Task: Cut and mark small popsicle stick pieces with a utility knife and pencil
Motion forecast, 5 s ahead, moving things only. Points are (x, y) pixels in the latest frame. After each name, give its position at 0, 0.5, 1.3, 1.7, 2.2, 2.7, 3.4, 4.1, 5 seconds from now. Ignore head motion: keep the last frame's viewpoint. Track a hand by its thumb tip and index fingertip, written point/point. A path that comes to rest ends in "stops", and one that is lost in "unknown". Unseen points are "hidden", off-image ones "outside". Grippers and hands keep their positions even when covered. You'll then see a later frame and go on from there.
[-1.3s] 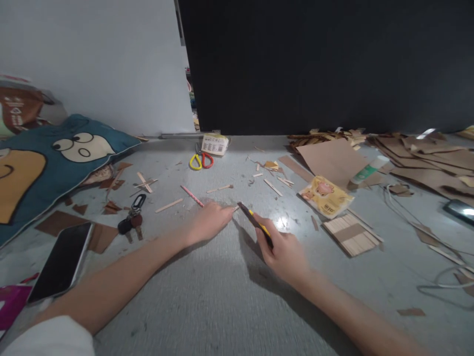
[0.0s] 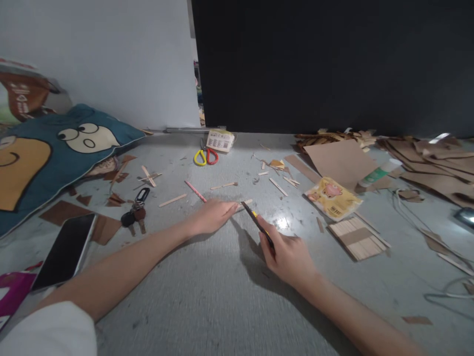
left hand: (239, 205)/(233, 217) (239, 208)/(233, 217) (238, 209)/(233, 218) (236, 213)/(231, 219) stops

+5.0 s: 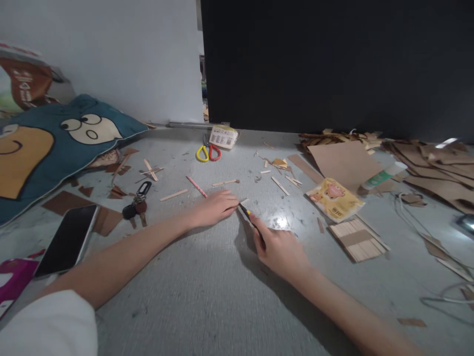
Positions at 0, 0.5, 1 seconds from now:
left hand: (237, 209)/(232, 217) (236, 207)/(231, 214) (235, 199)/(230, 210)

